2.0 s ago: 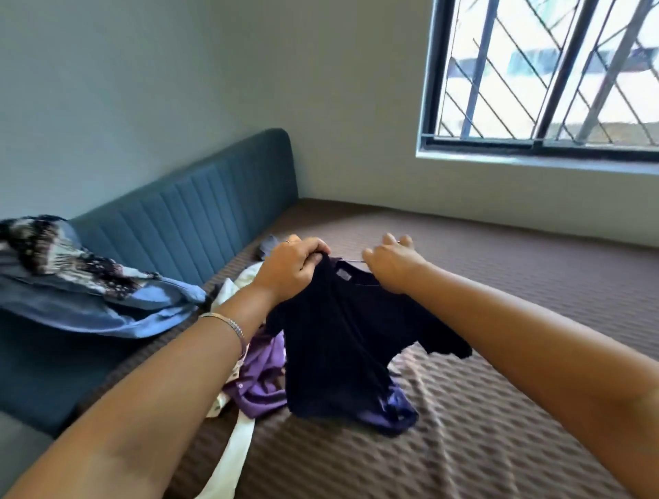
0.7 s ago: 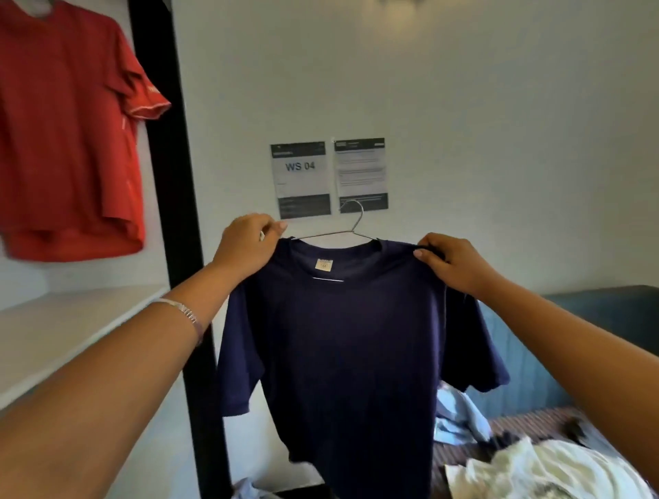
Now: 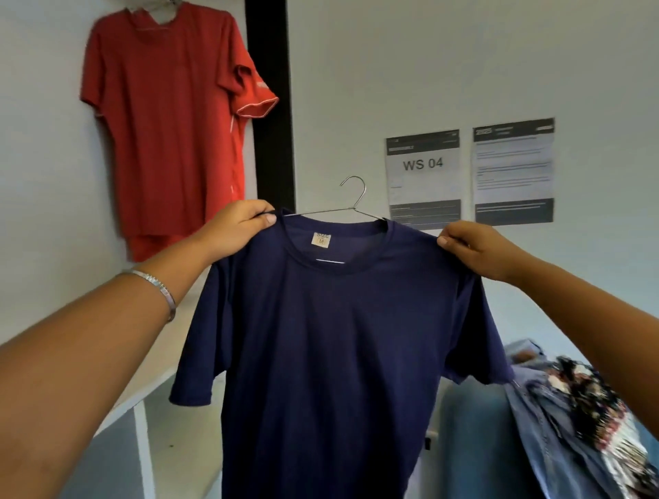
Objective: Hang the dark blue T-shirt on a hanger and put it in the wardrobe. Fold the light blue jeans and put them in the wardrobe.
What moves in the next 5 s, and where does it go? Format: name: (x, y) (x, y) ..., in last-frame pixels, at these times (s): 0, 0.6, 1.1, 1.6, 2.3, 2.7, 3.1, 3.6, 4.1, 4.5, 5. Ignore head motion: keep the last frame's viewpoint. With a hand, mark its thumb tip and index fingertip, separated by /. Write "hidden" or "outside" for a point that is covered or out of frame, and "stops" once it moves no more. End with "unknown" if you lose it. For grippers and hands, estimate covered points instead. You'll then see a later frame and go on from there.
dark blue T-shirt: (332, 360) (300, 292) (239, 245) (180, 201) (165, 138) (169, 129) (172, 133) (177, 138) (179, 145) hidden hidden
wire hanger: (353, 208) (300, 163) (237, 124) (179, 78) (164, 15) (164, 20) (162, 24) (160, 29) (182, 50) hidden hidden
left hand: (274, 217)/(277, 228) (225, 182)/(225, 188) (165, 128)/(171, 137) (107, 65)/(107, 79) (93, 54)/(76, 26) (103, 97)/(81, 74) (109, 107)/(79, 77) (129, 99)/(100, 73) (243, 126)/(230, 112) (380, 220)/(370, 208) (592, 477)/(576, 441)
right hand: (442, 239)/(442, 251) (359, 181)/(359, 187) (301, 140)/(303, 141) (256, 104)/(259, 103) (231, 25)/(231, 15) (223, 15)/(226, 7) unknown

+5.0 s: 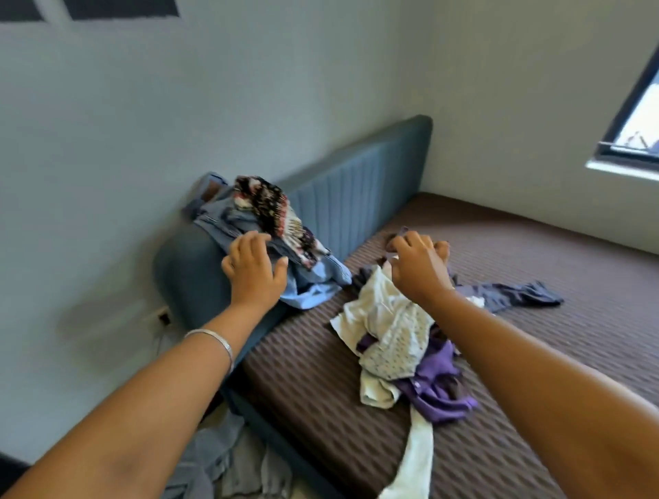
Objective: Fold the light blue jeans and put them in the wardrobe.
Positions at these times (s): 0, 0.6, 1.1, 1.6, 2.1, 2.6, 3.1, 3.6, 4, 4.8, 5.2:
light blue cargo jeans: (278, 252) (278, 252) (278, 252) (251, 231) (246, 228) (256, 163) (421, 183) outside outside outside outside
black floral patterned cloth: (276, 216) (276, 216) (260, 205) (298, 163) (306, 196) (316, 250) (316, 250) (316, 250) hidden hidden hidden
left hand: (281, 260)/(265, 241) (311, 306)/(304, 291) (211, 192)/(185, 200) (224, 206)/(221, 218) (213, 206)/(215, 208) (251, 133)/(258, 113) (445, 29)/(440, 13) (597, 109)/(537, 81) outside outside outside
right hand: (398, 265)/(394, 256) (388, 316)/(386, 300) (237, 199)/(254, 169) (300, 128)/(296, 117) (276, 200)/(279, 181) (271, 131)/(270, 112) outside unknown

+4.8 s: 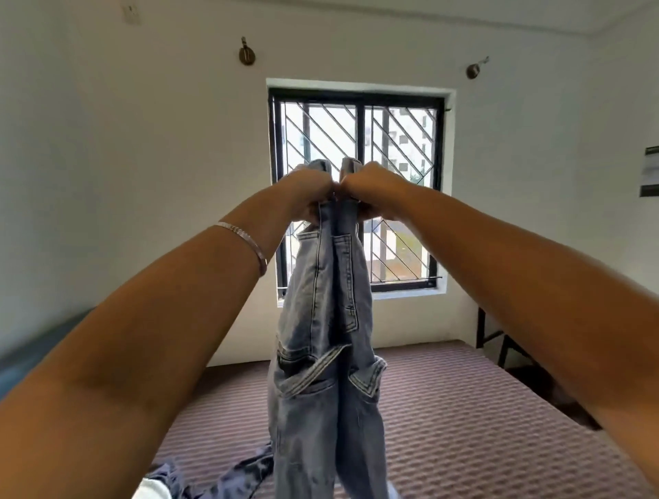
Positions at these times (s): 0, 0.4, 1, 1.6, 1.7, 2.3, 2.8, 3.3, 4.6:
light blue cargo jeans: (327, 355) (355, 338) (390, 363) (389, 311) (395, 324) (416, 339) (398, 366) outside outside
left hand: (336, 189)/(339, 190) (346, 163)/(358, 172) (424, 313)/(366, 275) (384, 316)/(363, 314) (411, 358)/(372, 342) (369, 419)/(370, 417) (302, 357)/(303, 356) outside outside
right hand: (338, 194)/(342, 191) (340, 180)/(342, 182) (380, 188)/(385, 168) (409, 181)/(408, 179) (404, 177)/(405, 174) (460, 203)/(467, 195) (528, 352)/(523, 345) outside outside

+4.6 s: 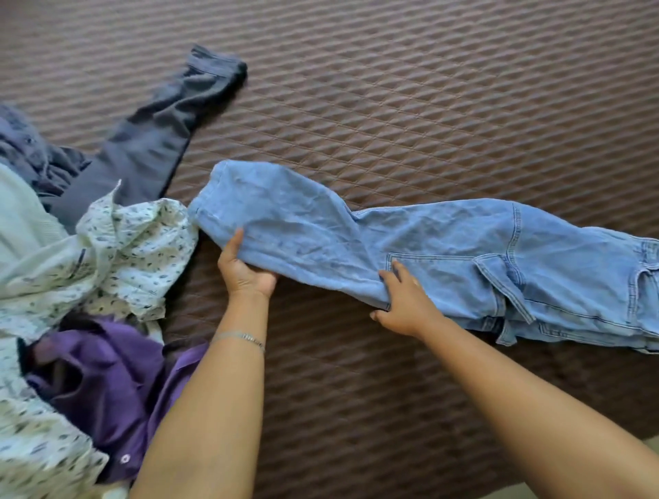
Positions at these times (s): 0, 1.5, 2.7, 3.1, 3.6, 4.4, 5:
light blue cargo jeans: (453, 262) (493, 267) (462, 258) (479, 267) (489, 267) (587, 285) (563, 281)
left hand: (250, 229)/(251, 217) (425, 304)/(417, 270) (378, 285)/(396, 258) (371, 301)/(357, 240) (364, 272)/(347, 234) (537, 303)/(506, 235) (470, 281)/(436, 261)
right hand: (370, 313)/(382, 268) (412, 259)/(403, 267) (404, 228)/(387, 239) (412, 235)/(441, 200) (420, 261)/(461, 230) (504, 257)/(502, 244) (472, 279)/(478, 250)

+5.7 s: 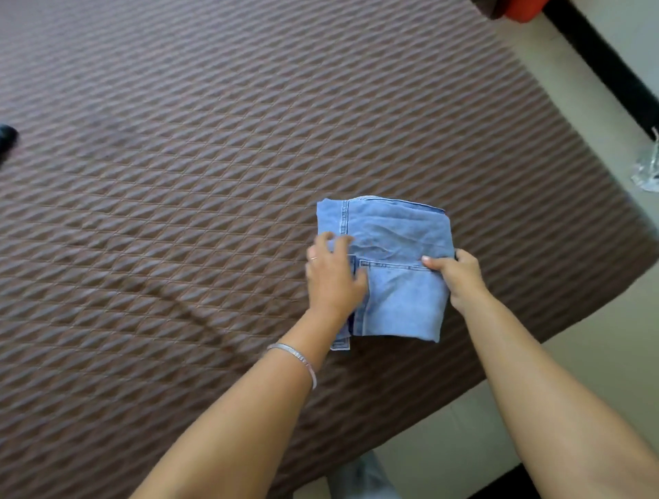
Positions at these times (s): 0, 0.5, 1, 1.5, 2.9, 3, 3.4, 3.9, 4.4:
light blue cargo jeans: (386, 268) (380, 274) (188, 331) hidden hidden hidden hidden hidden hidden
left hand: (370, 267)/(350, 238) (358, 277)/(347, 275) (71, 362)/(147, 327) unknown
right hand: (418, 262)/(428, 256) (412, 260)/(409, 267) (255, 303)/(259, 291) unknown

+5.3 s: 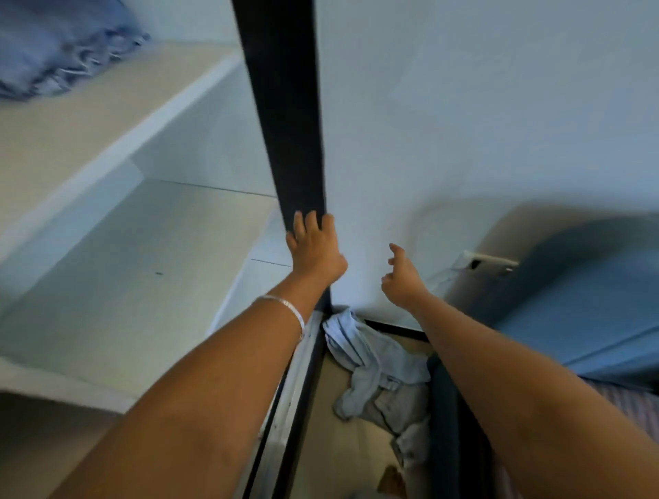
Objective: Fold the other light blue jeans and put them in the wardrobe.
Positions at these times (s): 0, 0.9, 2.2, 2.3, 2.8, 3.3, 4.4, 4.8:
pale washed blue jeans: (369, 358) (364, 348) (418, 328) (433, 327) (521, 369) outside hidden hidden
left hand: (339, 254)/(328, 213) (343, 367)/(335, 349) (397, 279)/(407, 281) (415, 274)/(431, 277) (622, 440)/(636, 436) outside unknown
right hand: (388, 280)/(393, 246) (351, 354)/(368, 337) (463, 329)/(450, 321) (479, 309)/(461, 311) (647, 313)/outside unknown

